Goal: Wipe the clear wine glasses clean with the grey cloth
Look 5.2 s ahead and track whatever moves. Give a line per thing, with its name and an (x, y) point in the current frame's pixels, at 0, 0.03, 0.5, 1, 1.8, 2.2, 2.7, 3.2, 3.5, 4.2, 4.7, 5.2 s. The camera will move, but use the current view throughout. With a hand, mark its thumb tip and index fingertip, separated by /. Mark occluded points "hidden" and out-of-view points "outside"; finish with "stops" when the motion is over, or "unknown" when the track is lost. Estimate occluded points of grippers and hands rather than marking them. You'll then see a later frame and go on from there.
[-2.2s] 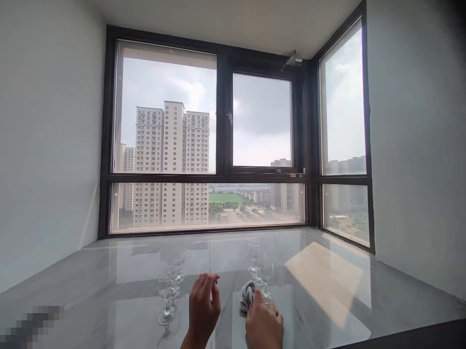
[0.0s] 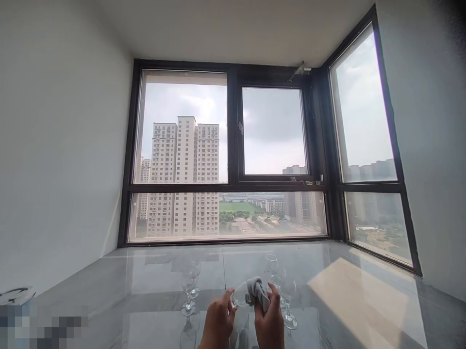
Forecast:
grey cloth: (256, 294) (257, 294) (251, 297) (247, 303) (231, 318) (226, 318) (230, 311) (234, 304) (242, 298) (235, 299) (243, 293) (237, 299)
clear wine glass: (241, 296) (241, 295) (237, 291) (231, 299) (233, 288) (231, 286) (237, 280) (245, 274) (256, 276) stops
clear wine glass: (188, 294) (188, 294) (188, 294) (188, 294) (188, 294) (188, 293) (192, 282) (194, 281) (197, 280) (217, 279) (227, 295) (221, 287)
left hand: (231, 308)/(234, 291) (230, 307)/(233, 290) (230, 298)/(231, 300) (229, 292)/(226, 301) (211, 293)/(215, 289) (193, 296)/(178, 286) (195, 297)/(190, 287) (196, 296)/(192, 287) (197, 296)/(197, 289) (211, 299)/(215, 280) (217, 305)/(224, 290) (223, 293)/(222, 297)
right hand: (260, 298)/(267, 285) (260, 298)/(267, 286) (256, 302)/(263, 284) (254, 313)/(258, 285) (245, 334)/(237, 293) (239, 336)/(229, 301) (243, 327)/(235, 295) (246, 314)/(241, 290) (252, 309)/(247, 287) (242, 313)/(239, 284) (246, 301)/(248, 281) (244, 310)/(244, 283)

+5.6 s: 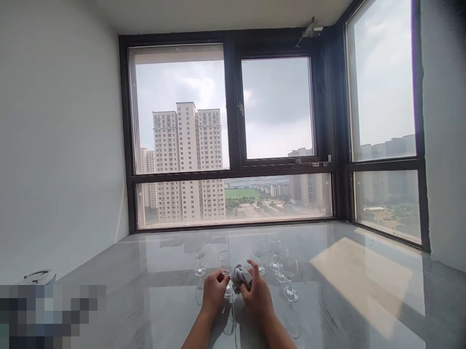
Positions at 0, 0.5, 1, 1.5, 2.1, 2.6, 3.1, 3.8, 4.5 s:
grey cloth: (241, 277) (243, 293) (230, 299) (230, 298) (246, 286) (249, 283) (245, 281) (246, 281) (245, 285)
clear wine glass: (226, 267) (233, 266) (240, 265) (238, 263) (258, 268) (260, 265) stops
clear wine glass: (199, 257) (199, 257) (198, 259) (201, 257) (202, 256) (204, 256) (209, 253) (234, 276) (227, 269)
right hand: (247, 286)/(247, 263) (254, 303)/(248, 276) (245, 314)/(233, 284) (244, 308)/(234, 282) (258, 296)/(251, 276) (259, 292)/(253, 272) (256, 291)/(248, 268) (253, 290)/(249, 270) (253, 295)/(250, 267)

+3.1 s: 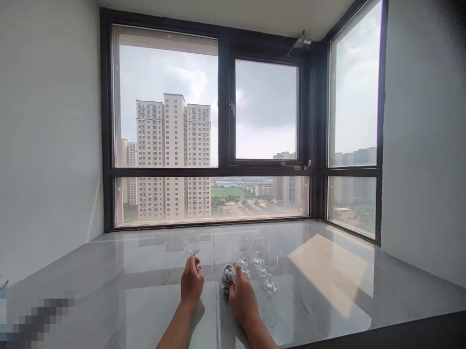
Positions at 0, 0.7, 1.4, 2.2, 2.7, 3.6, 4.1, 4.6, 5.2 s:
grey cloth: (229, 277) (230, 277) (228, 281) (280, 309) (301, 269) stops
clear wine glass: (194, 251) (219, 273) (211, 266) (222, 272) (225, 274) (218, 273) (173, 260) (178, 256) (179, 255)
left hand: (195, 267)/(200, 262) (215, 280)/(218, 276) (215, 263)/(216, 264) (228, 278)/(224, 280) (231, 286)/(226, 288) (218, 284)/(217, 289) (173, 271)/(173, 277) (173, 272)/(174, 275) (245, 285)/(250, 271)
right hand: (239, 285)/(232, 264) (236, 285)/(233, 267) (236, 289)/(235, 263) (286, 316)/(292, 293) (307, 273)/(310, 257) (303, 272)/(306, 262) stops

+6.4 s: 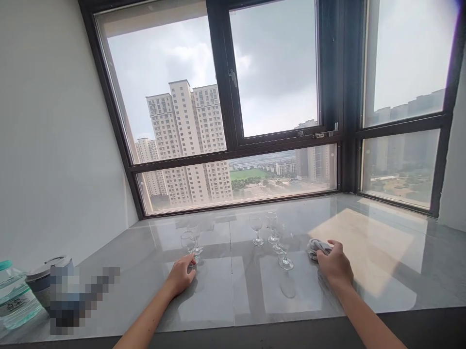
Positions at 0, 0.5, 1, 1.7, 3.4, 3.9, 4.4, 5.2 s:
clear wine glass: (257, 229) (257, 229) (257, 229) (257, 229) (257, 229) (257, 229) (257, 229) (244, 228)
clear wine glass: (285, 248) (285, 248) (285, 248) (285, 248) hidden hidden (184, 262) (184, 262)

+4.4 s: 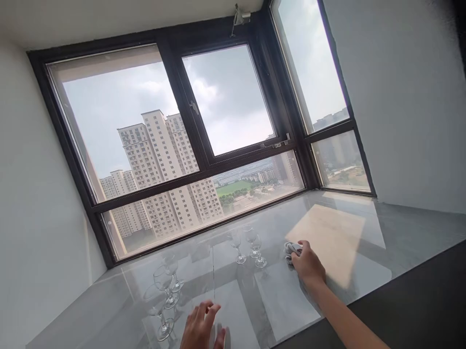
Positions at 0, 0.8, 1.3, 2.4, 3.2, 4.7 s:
clear wine glass: (237, 246) (225, 249) (214, 254) (192, 265) stops
clear wine glass: (257, 250) (257, 250) (257, 250) (257, 249) (222, 269) (195, 278)
left hand: (228, 319)/(229, 300) (239, 276)/(233, 265) (229, 283)/(221, 271) (266, 277)/(261, 260) (240, 306)/(235, 283) (222, 296)/(227, 296)

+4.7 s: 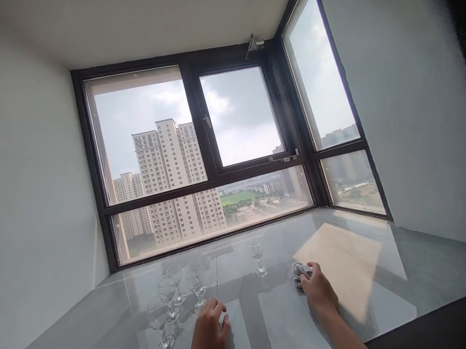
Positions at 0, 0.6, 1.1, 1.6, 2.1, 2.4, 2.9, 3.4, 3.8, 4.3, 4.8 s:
grey cloth: (301, 273) (302, 273) (304, 274) (302, 273) (302, 272) (255, 269) (244, 267) (247, 266) (246, 269) (244, 272) (242, 273)
clear wine glass: (258, 258) (259, 257) (219, 304) (227, 300) (237, 271) (235, 271) (229, 270) stops
left hand: (226, 315)/(230, 315) (271, 274)/(268, 268) (234, 346)/(234, 322) (231, 324)/(237, 317) (229, 296)/(236, 294) (229, 289)/(231, 278) (226, 289)/(227, 280) (231, 286)/(232, 285) (230, 282)/(231, 287) stops
right hand: (307, 272)/(308, 265) (308, 272)/(308, 264) (307, 272)/(309, 266) (305, 271)/(309, 265) (305, 272)/(307, 264) (263, 275)/(257, 258) (247, 271)/(246, 256) (248, 269)/(250, 254) (248, 271)/(249, 256) (245, 272)/(247, 257) (245, 275)/(245, 258)

